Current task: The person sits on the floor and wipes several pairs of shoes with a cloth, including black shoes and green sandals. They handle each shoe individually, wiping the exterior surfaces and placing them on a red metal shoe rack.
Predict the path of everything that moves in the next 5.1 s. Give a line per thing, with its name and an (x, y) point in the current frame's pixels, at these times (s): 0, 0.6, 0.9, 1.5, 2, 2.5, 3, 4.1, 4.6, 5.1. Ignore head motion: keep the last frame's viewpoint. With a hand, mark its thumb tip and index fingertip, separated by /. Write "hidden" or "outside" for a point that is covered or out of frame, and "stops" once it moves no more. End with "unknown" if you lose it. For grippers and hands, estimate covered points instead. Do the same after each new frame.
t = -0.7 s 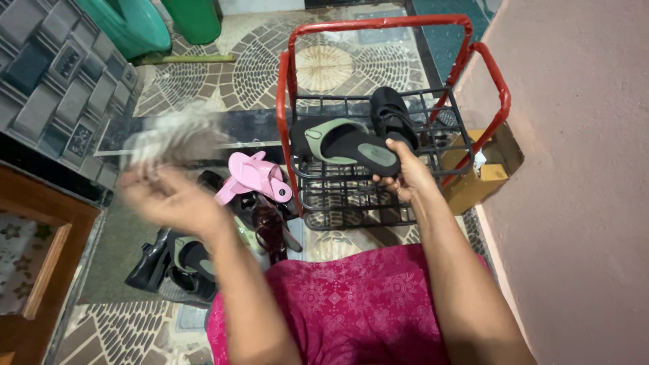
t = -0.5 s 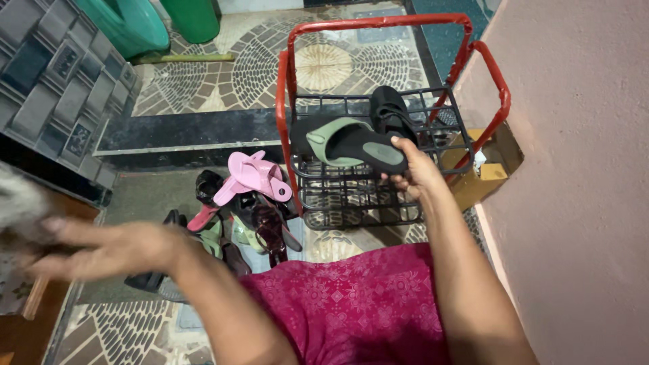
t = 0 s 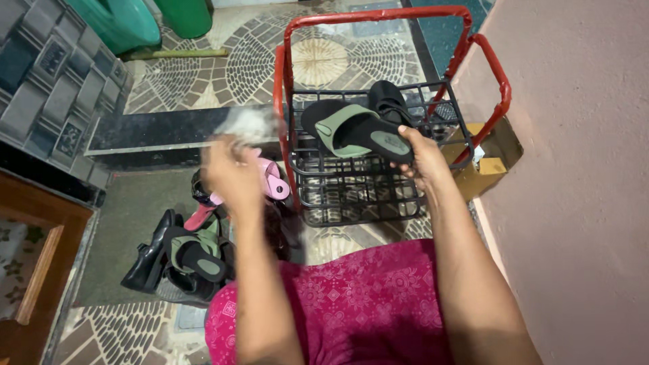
white cloth: (246, 126) (281, 159) (242, 206) (191, 328) outside (163, 334) (108, 329) (218, 256) (195, 222) (337, 178)
green and black sandal: (355, 131) (352, 118) (255, 142) (131, 343) (169, 352) stops
green and black sandal: (193, 253) (193, 253) (193, 253) (193, 253) (193, 253) (193, 253) (193, 253) (190, 247) (170, 212) (351, 121)
left hand: (244, 154)/(235, 145) (271, 167)/(271, 162) (209, 211)/(222, 201) (133, 345)/(128, 352) outside (169, 324)/(159, 333) (69, 357)/(83, 343) (218, 259)/(219, 267) (191, 232)/(190, 239) (326, 191)/(315, 192)
right hand: (403, 128)/(395, 145) (409, 125)/(389, 138) (310, 173)/(285, 181) (169, 303)/(165, 268) (174, 263)/(174, 247) (170, 276)/(170, 260) (156, 328)/(135, 299) (202, 243)/(210, 219) (230, 217)/(240, 196) (358, 162)/(334, 163)

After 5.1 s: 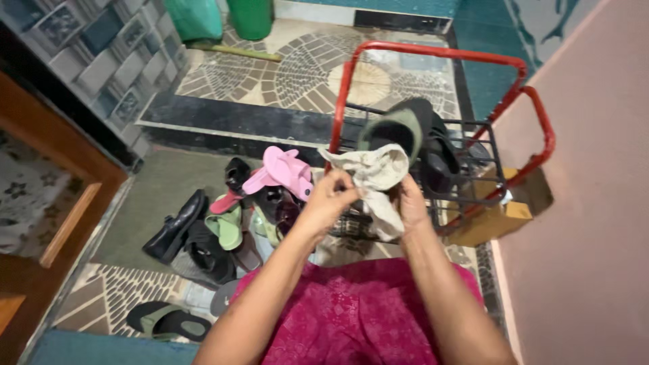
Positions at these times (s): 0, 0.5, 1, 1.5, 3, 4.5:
white cloth: (375, 180) (395, 179) (308, 160) (257, 134) (296, 142) (217, 150)
green and black sandal: (396, 134) (421, 146) (421, 150) (410, 155) (398, 149) (392, 146)
left hand: (363, 190)/(352, 189) (400, 200)/(388, 154) (284, 145)/(288, 148) (308, 155)/(293, 143) (324, 167)/(321, 153) (271, 160)/(261, 132)
right hand: (394, 171)/(372, 168) (395, 172)/(399, 160) (416, 160)/(414, 158) (422, 154)/(397, 168) (413, 178)/(401, 162) (427, 182)/(407, 158)

